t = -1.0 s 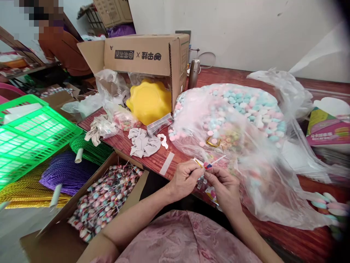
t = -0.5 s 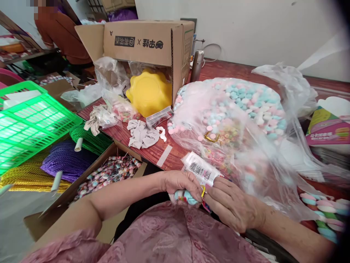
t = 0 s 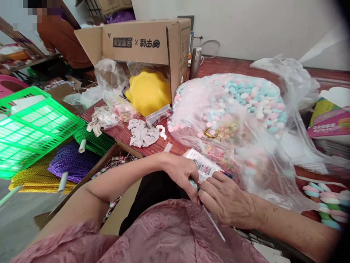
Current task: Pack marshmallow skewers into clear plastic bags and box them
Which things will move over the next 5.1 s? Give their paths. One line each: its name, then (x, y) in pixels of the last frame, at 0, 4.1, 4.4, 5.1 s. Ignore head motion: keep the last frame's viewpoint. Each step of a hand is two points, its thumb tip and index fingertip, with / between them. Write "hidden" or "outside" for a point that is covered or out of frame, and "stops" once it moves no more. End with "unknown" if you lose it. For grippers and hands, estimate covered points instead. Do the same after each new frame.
marshmallow skewer with pink end: hidden (255, 200) (268, 191) (242, 186)
left hand: (198, 204)/(191, 195) (202, 171)/(197, 172) (200, 168)/(199, 171) (201, 167)/(199, 170)
right hand: (204, 196)/(206, 201) (287, 213)/(284, 221) (298, 220)/(295, 212) (264, 211)/(263, 205)

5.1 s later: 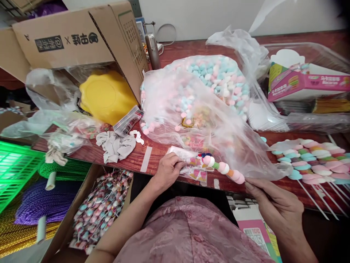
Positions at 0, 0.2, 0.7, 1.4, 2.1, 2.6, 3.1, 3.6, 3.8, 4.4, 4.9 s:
marshmallow skewer with pink end: (224, 169) (221, 169) (213, 173) (202, 172) (200, 177) (195, 177) (194, 176) (172, 188) (168, 187) (179, 185) (168, 194)
clear printed candy bag: (192, 167) (191, 168) (193, 170) (191, 169) (191, 173) (189, 175) (196, 176) (176, 184) (171, 182) (181, 179) (170, 191)
left hand: (184, 162)/(183, 166) (185, 166)/(184, 167) (186, 166)/(184, 169) (190, 172)/(190, 165) (185, 170)/(183, 166) (197, 179)/(191, 172) (199, 175)/(194, 172) (184, 175)/(182, 184) (183, 171)/(180, 178) (185, 181)/(184, 184) (187, 183)/(181, 190)
right hand: (247, 186)/(244, 182) (245, 187)/(242, 181) (243, 191)/(232, 184) (231, 183)/(221, 181) (226, 193)/(216, 187) (209, 183)/(202, 185) (213, 171)/(206, 177) (201, 157)/(196, 161) (196, 162)/(183, 159) (190, 175)/(195, 181) (190, 174)/(189, 179)

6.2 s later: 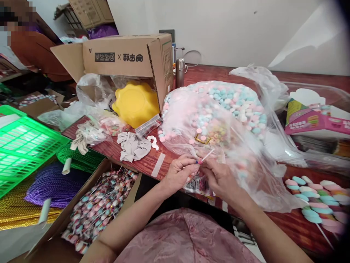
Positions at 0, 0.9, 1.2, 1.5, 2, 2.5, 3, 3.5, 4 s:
marshmallow skewer with pink end: (190, 174) (186, 186) (184, 182) (188, 185) (180, 221) (191, 212) (196, 181) (191, 184) (183, 190)
clear printed candy bag: (190, 174) (186, 186) (184, 182) (188, 185) (180, 221) (191, 212) (196, 181) (191, 184) (183, 190)
left hand: (200, 166)/(201, 169) (197, 176)/(195, 181) (193, 174)/(187, 183) (197, 182)/(194, 191) (198, 233)/(199, 226) (200, 235)/(190, 227) (203, 187)/(202, 190) (197, 189)/(199, 166) (181, 191)/(189, 187)
right hand: (204, 168)/(195, 165) (199, 176)/(189, 170) (197, 179)/(194, 170) (195, 184)/(198, 187) (208, 224)/(194, 221) (205, 219)/(203, 223) (204, 167)/(207, 173) (198, 179)/(198, 184) (184, 194)/(186, 194)

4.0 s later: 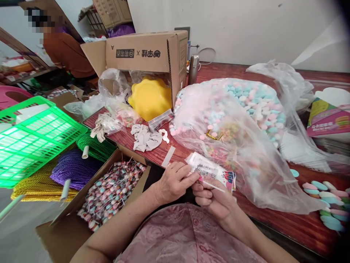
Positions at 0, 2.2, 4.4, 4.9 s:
marshmallow skewer with blue end: hidden (347, 213) (315, 189) (290, 186)
left hand: (192, 178)/(200, 176) (208, 175)/(208, 178) (211, 171)/(210, 176) (206, 173)/(208, 177)
right hand: (196, 181)/(197, 182) outside (334, 186)/(336, 193) unknown

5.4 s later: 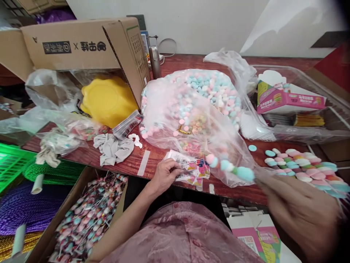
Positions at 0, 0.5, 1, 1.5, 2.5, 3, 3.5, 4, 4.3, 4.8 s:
marshmallow skewer with blue end: (231, 168) (213, 174) (217, 184) (199, 181) (189, 184) (188, 184) (221, 172) (208, 166) (203, 168) (203, 176)
clear printed candy bag: (192, 170) (193, 171) (192, 161) (193, 156) (189, 160) (192, 161) (189, 172) stops
left hand: (183, 170)/(181, 173) (186, 175)/(185, 178) (186, 161)/(183, 162) (191, 162)/(187, 163) (181, 162)/(180, 164) (184, 164)/(181, 166) (178, 168)/(177, 169) (175, 167)/(174, 170) (177, 168)/(174, 171) (179, 172)/(177, 176)
right hand: (270, 187)/(261, 178) (243, 177)/(232, 176) (250, 187)/(236, 186) (227, 188)/(216, 188) (207, 193)/(203, 190) (202, 192)/(199, 192) (237, 187)/(237, 183) (223, 179)/(221, 177) (220, 179)/(217, 177) (231, 183)/(220, 181)

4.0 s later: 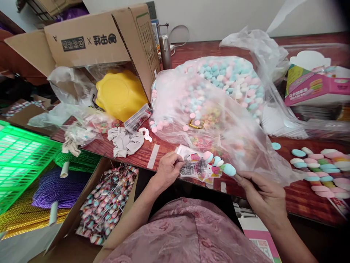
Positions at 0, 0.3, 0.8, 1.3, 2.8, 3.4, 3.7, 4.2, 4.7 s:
marshmallow skewer with blue end: (220, 163) (214, 165) (214, 173) (224, 170) (195, 170) (182, 170) (182, 171) (180, 168) (176, 171)
clear printed candy bag: (198, 169) (197, 170) (199, 170) (199, 168) (190, 170) (179, 169) (181, 171) (180, 167) (177, 171)
left hand: (183, 162)/(183, 165) (186, 164)/(183, 166) (188, 168)/(186, 171) (188, 168)/(184, 170) (188, 175)/(184, 169) (187, 175)/(179, 169) (192, 178)/(184, 170) (180, 176)/(178, 174) (188, 179)/(181, 174)
right hand: (237, 178)/(235, 176) (233, 177)/(230, 176) (246, 183)/(233, 180) (253, 180)/(245, 178) (221, 175)/(211, 172) (205, 170)/(198, 174) (194, 171)/(192, 174) (206, 167)/(198, 168) (201, 162)/(199, 166)

